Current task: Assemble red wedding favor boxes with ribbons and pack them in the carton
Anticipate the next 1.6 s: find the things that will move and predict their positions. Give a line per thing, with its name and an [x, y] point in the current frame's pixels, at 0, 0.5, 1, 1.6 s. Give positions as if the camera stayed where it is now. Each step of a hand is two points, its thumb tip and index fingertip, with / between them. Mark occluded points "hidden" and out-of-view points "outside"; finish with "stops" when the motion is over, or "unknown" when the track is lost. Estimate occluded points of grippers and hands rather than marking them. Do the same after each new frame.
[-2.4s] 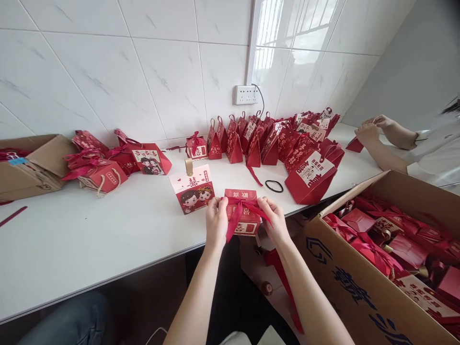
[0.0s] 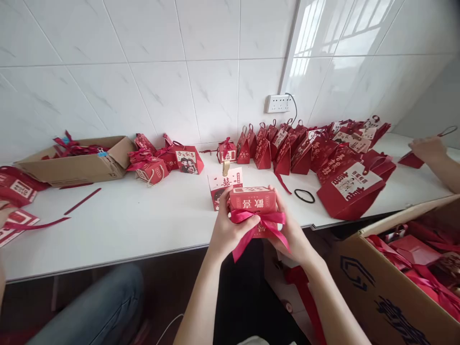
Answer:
red favor box with ribbon bow: [254, 211] [255, 205] [265, 209] [266, 212]
left hand: [258, 214]/[236, 186] [260, 206]/[236, 186] [269, 212]/[246, 189] [254, 204]/[251, 190]
right hand: [261, 230]/[276, 188] [279, 227]/[283, 241] [300, 215]/[298, 226] [285, 207]/[287, 216]

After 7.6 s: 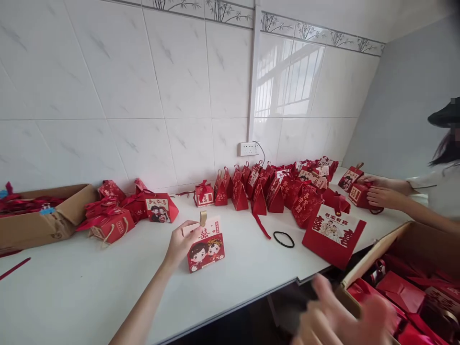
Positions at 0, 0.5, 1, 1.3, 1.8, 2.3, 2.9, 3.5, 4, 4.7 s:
cartoon couple favor box with gold loop: [205, 244] [264, 230] [254, 238] [273, 272] [287, 296] [289, 312] [282, 312] [279, 308] [277, 318] [290, 267]
left hand: [205, 226]/[202, 226] [265, 198]/[260, 208] [261, 211]/[255, 223] [280, 229]/[270, 238] [299, 249]/[288, 253] [305, 264]/[293, 268] [308, 284]/[302, 276] [313, 301]/[301, 293] [318, 302]/[297, 295] [295, 257]/[302, 257]

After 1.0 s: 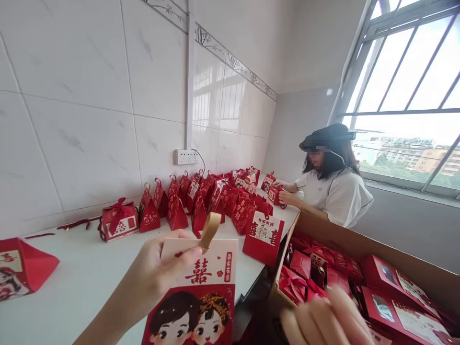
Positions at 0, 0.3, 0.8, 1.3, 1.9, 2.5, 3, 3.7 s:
cartoon couple favor box with gold loop: [194, 295] [222, 343] outside outside outside outside outside [242, 318]
left hand: [203, 247]/[196, 266] [228, 268]/[216, 283] [250, 290]/[238, 296] [258, 308]/[245, 318] [262, 336]/[255, 323] outside outside [247, 302]/[253, 295]

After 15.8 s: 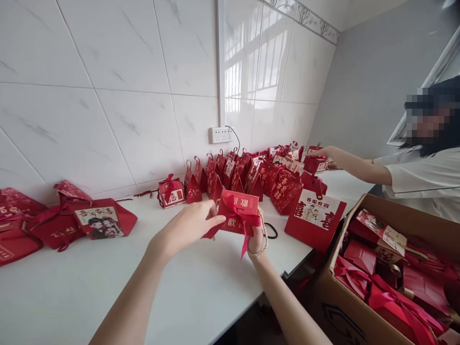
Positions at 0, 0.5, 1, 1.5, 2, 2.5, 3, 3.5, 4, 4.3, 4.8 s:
red favor box with ribbon bow and rope handle: [239, 213] [233, 216] [227, 220] [226, 220] [225, 219] [223, 222] [223, 221] [225, 223] stops
left hand: [225, 216]/[213, 225] [217, 212]/[205, 218] [224, 213]/[210, 218] [216, 219]/[203, 230] [228, 224]/[219, 193] [226, 219]/[218, 216] [225, 217]/[216, 216] [229, 220]/[220, 216] stops

